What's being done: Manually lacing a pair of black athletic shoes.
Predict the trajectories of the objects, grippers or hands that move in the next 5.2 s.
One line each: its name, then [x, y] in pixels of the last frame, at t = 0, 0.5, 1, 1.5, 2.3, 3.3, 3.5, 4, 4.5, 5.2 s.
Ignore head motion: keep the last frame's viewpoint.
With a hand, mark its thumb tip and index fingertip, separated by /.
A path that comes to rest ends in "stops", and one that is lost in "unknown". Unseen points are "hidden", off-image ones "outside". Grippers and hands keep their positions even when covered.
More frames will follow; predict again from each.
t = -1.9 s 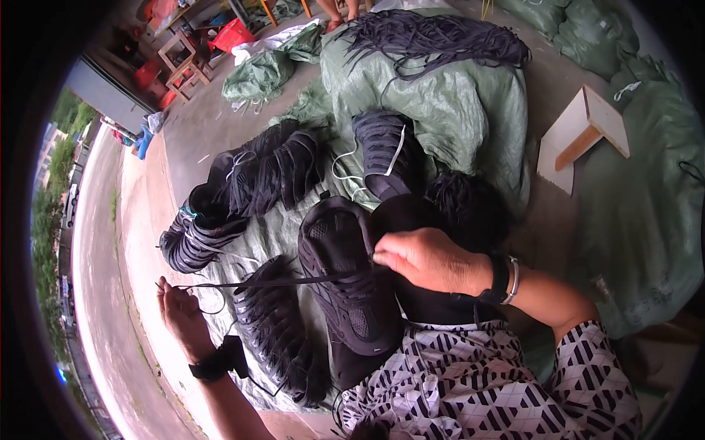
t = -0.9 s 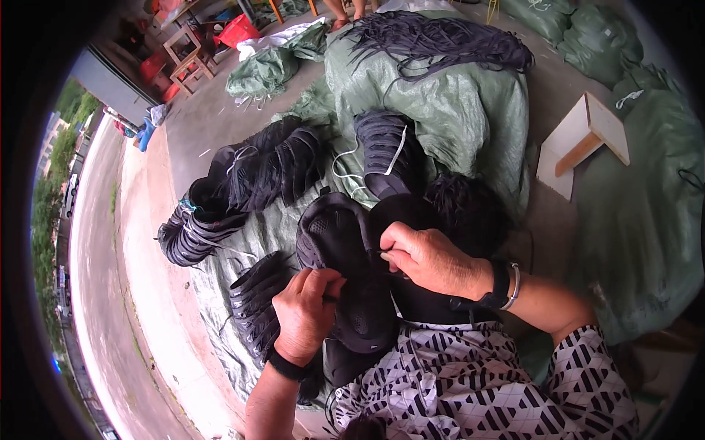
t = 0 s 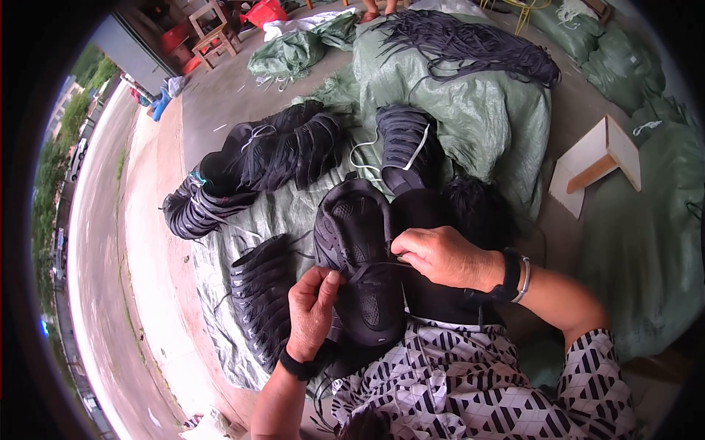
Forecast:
black athletic shoe upper: [360, 261] [360, 262] [356, 256] [360, 247] stops
black shoelace: [362, 268] [363, 267] [355, 269] [359, 257] [351, 251] [365, 247] [368, 248] [371, 246] [372, 245] [380, 249]
left hand: [335, 273]/[340, 283] [339, 262]/[336, 268] [336, 260]/[341, 250] [347, 232]/[341, 238] [340, 233]/[337, 236] [340, 239]/[343, 230] [334, 233]/[335, 231] [338, 232]/[336, 229] [347, 235]/[349, 236] [364, 245]/[366, 241]
right hand: [402, 258]/[402, 250] [401, 255]/[400, 249] [396, 250]/[398, 245] [387, 247]/[389, 243] [332, 215]/[334, 219] [424, 191]/[415, 203] [422, 195]/[414, 207] [430, 194]/[420, 206] [434, 189]/[421, 202] [425, 194]/[412, 195]

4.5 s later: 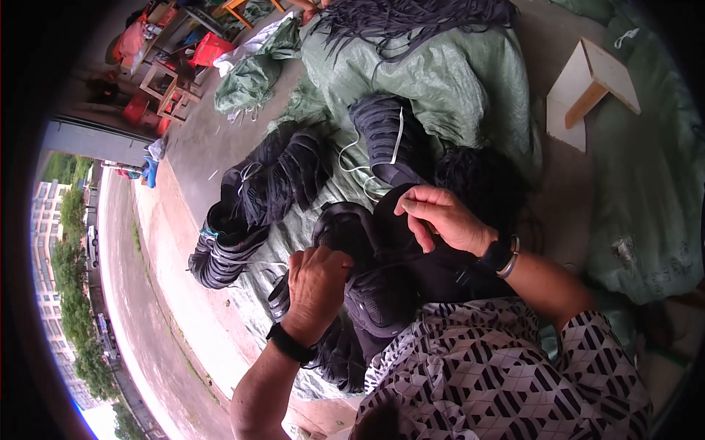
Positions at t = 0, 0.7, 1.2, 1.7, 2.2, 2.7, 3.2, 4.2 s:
left hand: [344, 266]/[347, 266] [364, 268]/[364, 264] [368, 259]/[364, 255] [359, 277]/[357, 267] [338, 268]/[334, 265] [342, 269]/[337, 268] [341, 271]/[337, 268] [355, 287]/[354, 295]
right hand: [408, 202]/[400, 216] [399, 211]/[390, 213] [368, 214]/[370, 212] [374, 251]/[374, 249] [367, 257]/[368, 255] [370, 253]/[371, 252] [363, 257]/[364, 253] [380, 267]/[396, 259]

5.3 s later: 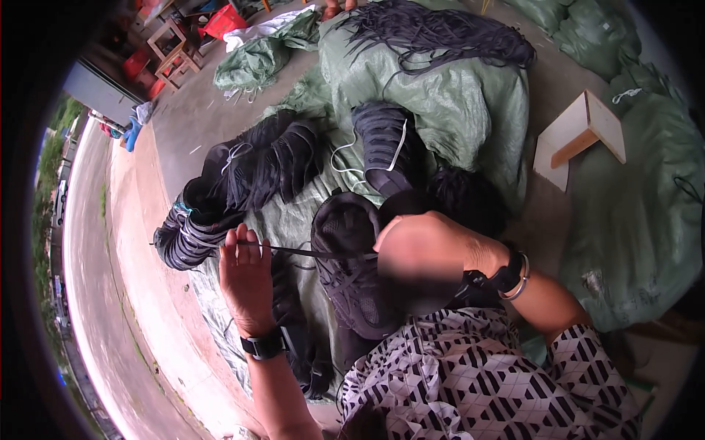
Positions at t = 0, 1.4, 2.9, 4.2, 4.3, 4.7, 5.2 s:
black shoelace: [336, 256] [367, 276] [352, 257] [362, 257] stops
left hand: [217, 251]/[230, 231] [341, 255]/[348, 244] [229, 245]/[228, 235] [306, 273]/[301, 255] [320, 268]/[322, 260] [330, 274]/[331, 273] [334, 274]/[338, 283]
right hand: [392, 252]/[400, 257] [415, 284]/[404, 271] [412, 271]/[404, 263] [422, 216]/[415, 196] [404, 229]/[399, 220] [399, 250]/[408, 252] [392, 245]/[398, 246]

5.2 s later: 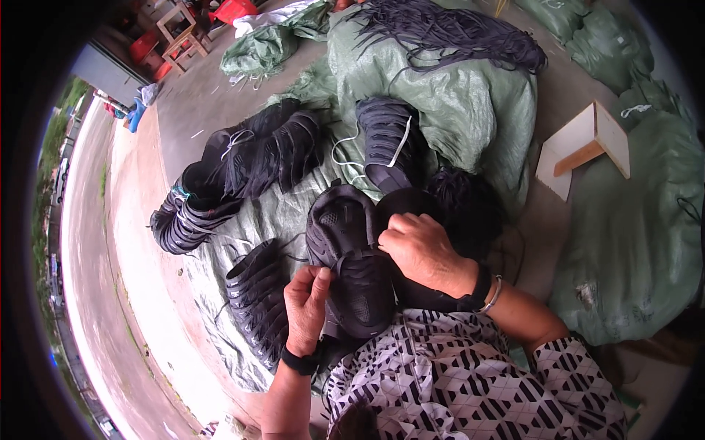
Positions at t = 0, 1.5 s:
left hand: [325, 269]/[329, 278] [322, 268]/[325, 260]

